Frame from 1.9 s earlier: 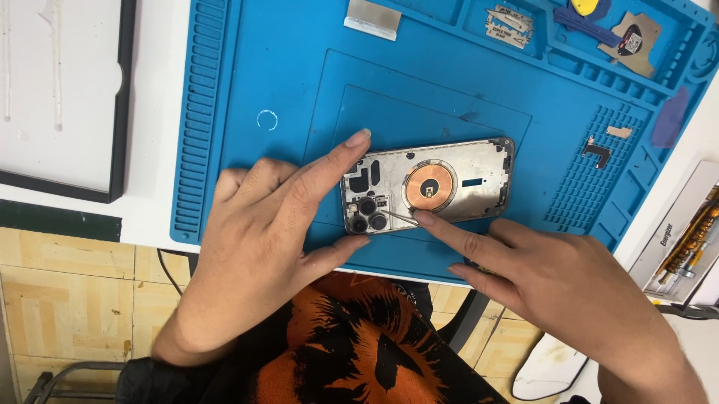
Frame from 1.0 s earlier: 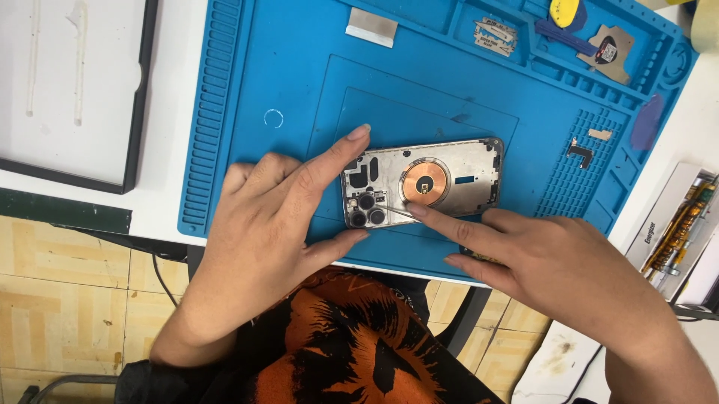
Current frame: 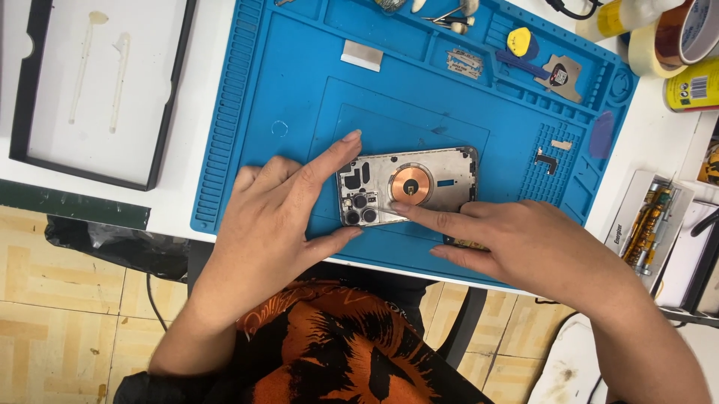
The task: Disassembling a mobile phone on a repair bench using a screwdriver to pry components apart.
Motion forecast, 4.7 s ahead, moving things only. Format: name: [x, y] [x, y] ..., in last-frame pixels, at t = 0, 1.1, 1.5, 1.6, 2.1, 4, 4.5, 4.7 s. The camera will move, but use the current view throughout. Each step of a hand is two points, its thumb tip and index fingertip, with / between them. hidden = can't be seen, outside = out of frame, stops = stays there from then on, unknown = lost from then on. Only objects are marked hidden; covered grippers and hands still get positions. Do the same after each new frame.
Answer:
black and yellow electric screwdriver: [445, 233] [494, 259] [466, 377] [456, 398] outside [477, 346] [521, 349] [516, 348]
left hand: [359, 226]/[349, 141] [374, 258]/[373, 160] [389, 373]/[402, 366] outside/[409, 403] outside [16, 226]/[20, 220] [146, 271]/[133, 275] [256, 321]/[234, 351]
right hand: [439, 257]/[396, 205] [471, 277]/[438, 212] [445, 392]/[410, 342] outside/[405, 367] outside [469, 355]/[459, 294] [536, 353]/[503, 279] [532, 344]/[496, 285]

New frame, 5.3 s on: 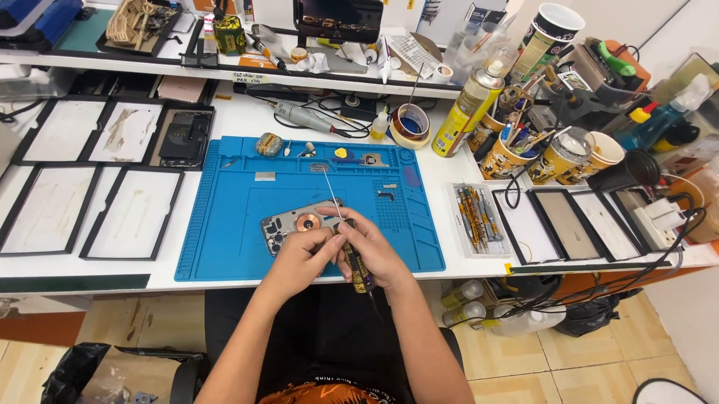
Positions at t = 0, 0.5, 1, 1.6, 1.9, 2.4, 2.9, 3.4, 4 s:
black and yellow electric screwdriver: [349, 240] [346, 241] [347, 239] [345, 241] [344, 241] [343, 240] [354, 233] [335, 237] [331, 246]
left hand: [345, 236]/[333, 262] [343, 235]/[331, 262] [343, 233]/[334, 261] [343, 235]/[332, 262] [342, 235]/[331, 262] [343, 235]/[332, 263] [339, 253]/[324, 289] [347, 240]/[346, 306] [345, 255]/[346, 318]
right hand: [341, 222]/[323, 210] [338, 221]/[322, 209] [340, 224]/[320, 212] [337, 223]/[320, 211] [336, 222]/[320, 210] [340, 224]/[320, 212] [346, 224]/[329, 208] [317, 256]/[310, 224] [319, 266]/[313, 251]

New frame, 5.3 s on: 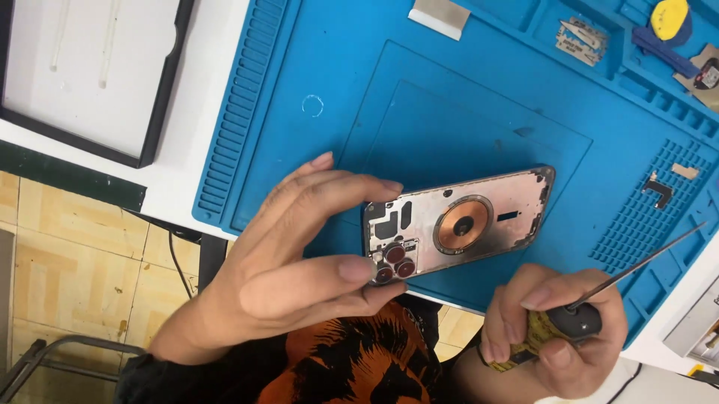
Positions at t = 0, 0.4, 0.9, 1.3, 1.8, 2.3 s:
opened phone with copper charging coil: [458, 224] [456, 223] [463, 234] [450, 253] [460, 356] outside
black and yellow electric screwdriver: [571, 321] [564, 318] [559, 318] [559, 331] [572, 381] outside
left hand: [403, 281]/[364, 257] [372, 278]/[383, 212] [364, 312]/[396, 212] [376, 315]/[345, 317] outside outside
right hand: [554, 342]/[538, 300] [543, 339]/[528, 297] [538, 339]/[524, 300] [534, 346]/[529, 311] [512, 365]/[541, 344] outside

